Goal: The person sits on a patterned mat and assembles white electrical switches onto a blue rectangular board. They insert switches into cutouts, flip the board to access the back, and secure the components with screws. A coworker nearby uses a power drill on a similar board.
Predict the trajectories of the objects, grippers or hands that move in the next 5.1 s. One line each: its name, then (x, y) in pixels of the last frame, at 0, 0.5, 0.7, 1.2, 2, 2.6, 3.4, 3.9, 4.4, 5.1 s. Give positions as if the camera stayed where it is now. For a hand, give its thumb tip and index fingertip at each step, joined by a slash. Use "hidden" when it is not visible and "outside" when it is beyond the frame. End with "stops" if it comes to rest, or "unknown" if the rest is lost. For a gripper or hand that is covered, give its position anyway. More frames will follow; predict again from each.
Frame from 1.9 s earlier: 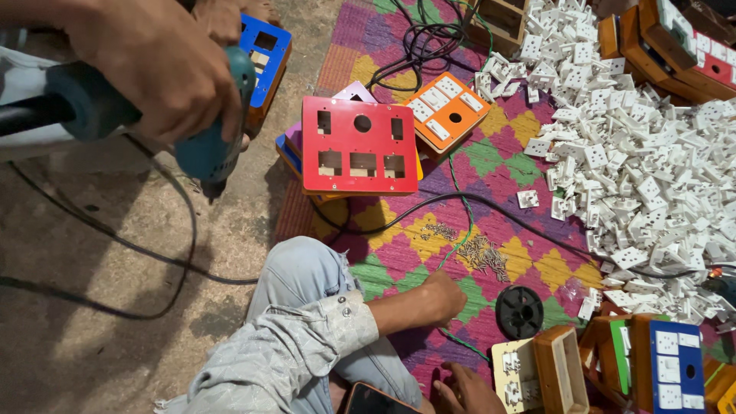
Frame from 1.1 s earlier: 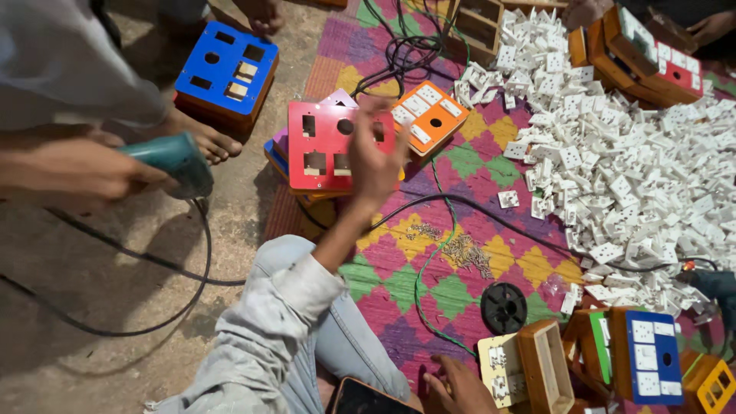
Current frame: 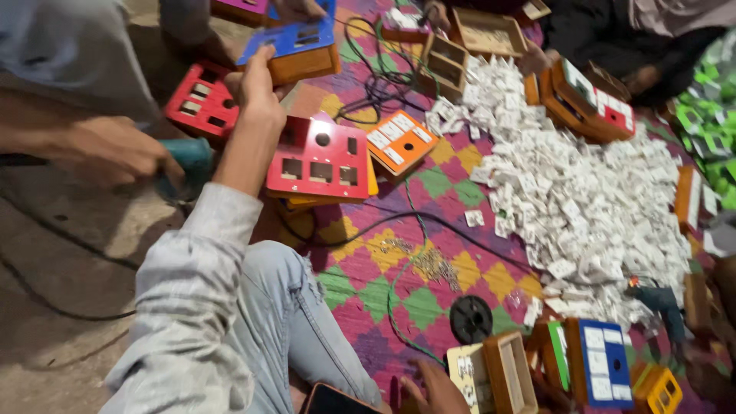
blue board with cutouts: (290, 32) (453, 311) (419, 352) (406, 355) (431, 347) (436, 319) (421, 242) (461, 337) (457, 350) (417, 243)
shallow wooden box: (301, 62) (428, 315) (401, 355) (393, 355) stops
white electrical socket: (474, 219) (474, 219) (474, 219) (474, 219) (474, 219) (474, 219) (478, 240) (433, 371) (418, 360) (385, 269)
left hand: (265, 41)/(247, 52) (423, 281)/(436, 251) (410, 318)/(415, 293) (376, 323)/(366, 304) (406, 323)/(416, 309) (407, 305)/(408, 306) (388, 247)/(399, 250) (422, 317)/(438, 327) (424, 358)/(430, 341) (387, 255)/(387, 240)
right hand: (402, 381)/(411, 356) (520, 386)/(481, 353) (422, 362)/(440, 361) (410, 365)/(447, 351) (457, 361)/(445, 359) (480, 339)/(465, 341) (474, 245)/(475, 224) (426, 379)/(440, 352) (430, 360)/(458, 356) (435, 289)/(440, 285)

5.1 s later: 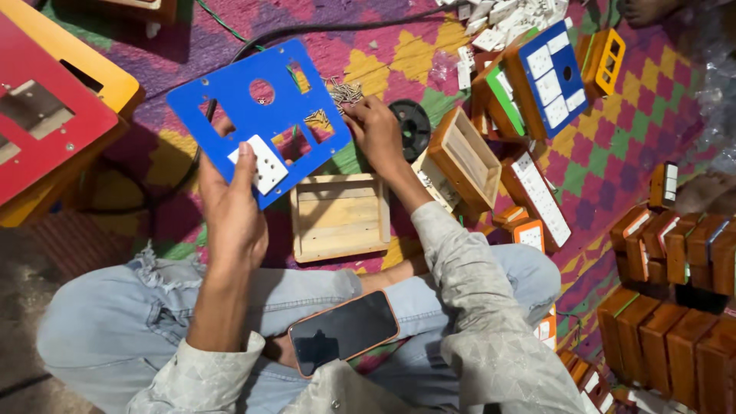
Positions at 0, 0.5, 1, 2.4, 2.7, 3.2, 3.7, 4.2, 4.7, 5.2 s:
blue board with cutouts: (260, 118) (294, 121) (347, 144) (368, 174) (365, 162) (392, 157) (400, 137) (132, 89) (169, 82) (222, 85)
white electrical socket: (260, 164) (277, 165) (317, 186) (343, 209) (335, 198) (364, 197) (357, 201) (166, 163) (194, 155) (233, 157)
left hand: (245, 146)/(231, 121) (256, 140)/(260, 117) (306, 160)/(309, 132) (320, 179)/(335, 167) (344, 200)/(284, 151) (370, 232)/(356, 175) (386, 234)/(341, 178) (102, 182)/(171, 129) (123, 161)/(208, 123) (168, 148)/(252, 126)
right hand: (344, 119)/(347, 109) (363, 105)/(365, 93) (440, 177)/(432, 167) (379, 192)/(415, 167) (421, 160)/(400, 162) (451, 156)/(430, 158) (465, 142)/(426, 143) (281, 122)/(282, 110) (279, 113)/(286, 99) (285, 122)/(295, 117)

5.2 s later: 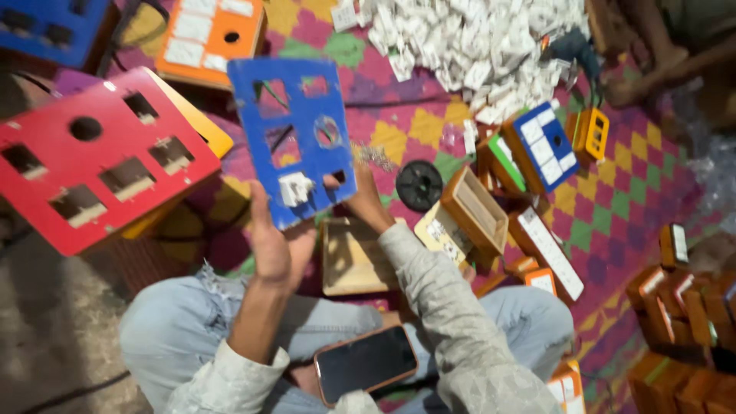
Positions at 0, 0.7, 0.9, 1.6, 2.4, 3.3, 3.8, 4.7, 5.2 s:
blue board with cutouts: (293, 138) (368, 181) (386, 197) (379, 201) (375, 199) (377, 195) (376, 192) stops
white electrical socket: (296, 189) (360, 221) (374, 237) (376, 246) (373, 247) stops
left hand: (250, 181)/(309, 168) (325, 208)/(362, 196) (341, 222)/(378, 212) (342, 232)/(381, 224) (339, 236)/(379, 228) (334, 235)/(375, 226) (332, 231)/(378, 221) (329, 231)/(372, 219) (329, 230)/(369, 217)
right hand: (323, 175)/(332, 172) (428, 222)/(424, 214) (412, 243)/(415, 237) (396, 249)/(403, 238) (396, 250)/(401, 238) (395, 256)/(409, 246) (383, 267)/(401, 237) (382, 267)/(396, 242) (383, 269)/(404, 236)

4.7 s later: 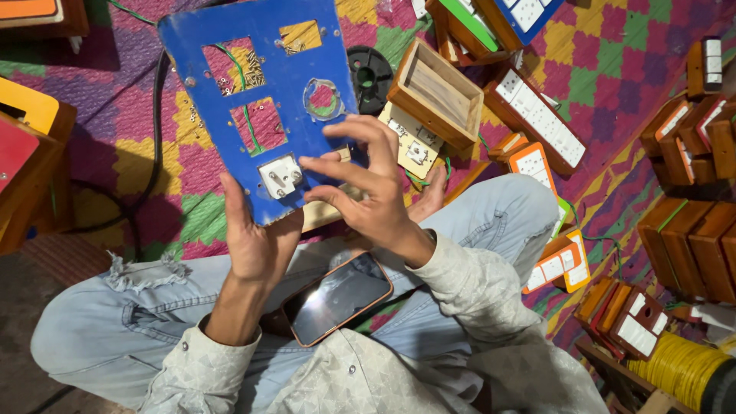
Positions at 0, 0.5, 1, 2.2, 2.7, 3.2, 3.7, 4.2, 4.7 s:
blue board with cutouts: (265, 106) (262, 104) (263, 104) (262, 110) (263, 182) (265, 199) (238, 207) (237, 204) (244, 210)
white electrical socket: (281, 176) (280, 177) (279, 177) (296, 175) (292, 151) (288, 161) (261, 164) (262, 164) (274, 170)
left hand: (219, 175)/(277, 143) (218, 175)/(271, 142) (215, 175)/(270, 140) (246, 177)/(284, 141) (287, 162)/(245, 155) (282, 169)/(236, 157) (258, 169)/(214, 158) (260, 170)/(218, 162) (273, 176)/(229, 166)
right hand: (308, 198)/(311, 165) (306, 202)/(315, 157) (302, 201)/(325, 169) (315, 189)/(316, 157) (328, 157)/(321, 150) (323, 164)/(315, 160) (291, 87)/(290, 77) (285, 81)/(288, 75) (303, 132)/(297, 123)

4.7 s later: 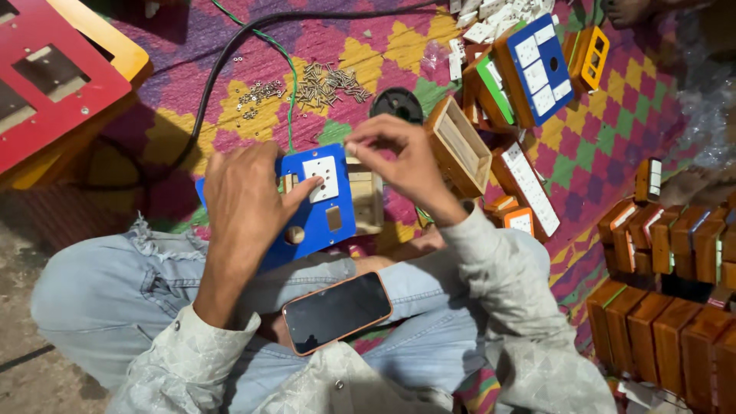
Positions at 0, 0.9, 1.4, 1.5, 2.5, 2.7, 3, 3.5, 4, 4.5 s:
blue board with cutouts: (283, 208) (289, 211) (310, 207) (312, 207) (117, 139) (141, 144) (174, 152) (300, 197) (315, 212) (319, 216)
white electrical socket: (321, 178) (325, 186) (340, 184) (343, 184) (164, 74) (186, 79) (212, 87) (339, 150) (356, 174) (362, 178)
left hand: (319, 184)/(281, 164) (324, 189)/(289, 170) (334, 269)/(347, 167) (337, 265)/(345, 167) (12, 182)/(141, 61) (58, 181)/(190, 97) (69, 179)/(201, 105) (224, 177)/(326, 154) (248, 197)/(330, 175) (258, 199)/(325, 181)
right hand: (355, 151)/(351, 142) (331, 178)/(331, 168) (354, 157)/(363, 151) (356, 156)/(366, 150) (259, 120)/(254, 111) (267, 119)/(258, 112) (267, 112)/(266, 101) (397, 167)/(400, 155) (383, 184)/(389, 170) (385, 185)/(393, 175)

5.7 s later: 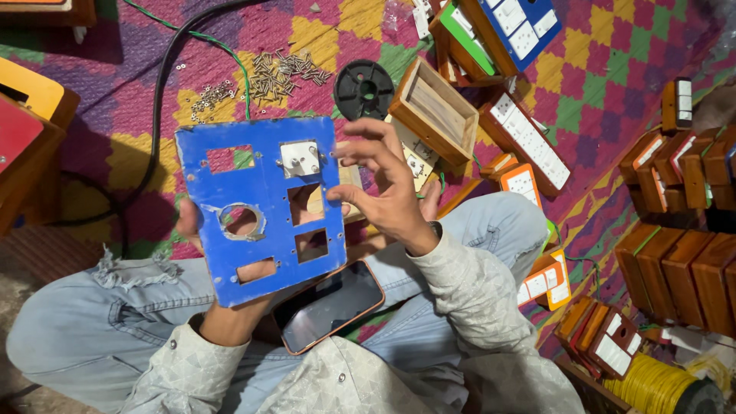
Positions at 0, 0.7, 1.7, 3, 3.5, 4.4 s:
blue board with cutouts: (265, 208) (262, 208) (264, 210) (267, 209) (235, 185) (270, 129)
white electrical socket: (299, 159) (297, 158) (302, 162) (304, 159) (243, 135) (257, 178)
left hand: (174, 207)/(274, 179) (174, 204)/(277, 168) (175, 206)/(288, 165) (174, 204)/(295, 174) (194, 189)/(254, 162) (267, 163)/(255, 152)
right hand: (328, 194)/(337, 154) (330, 201)/(330, 162) (328, 193)/(329, 155) (328, 184)/(343, 166) (323, 269)/(307, 187) (399, 114)/(371, 115)

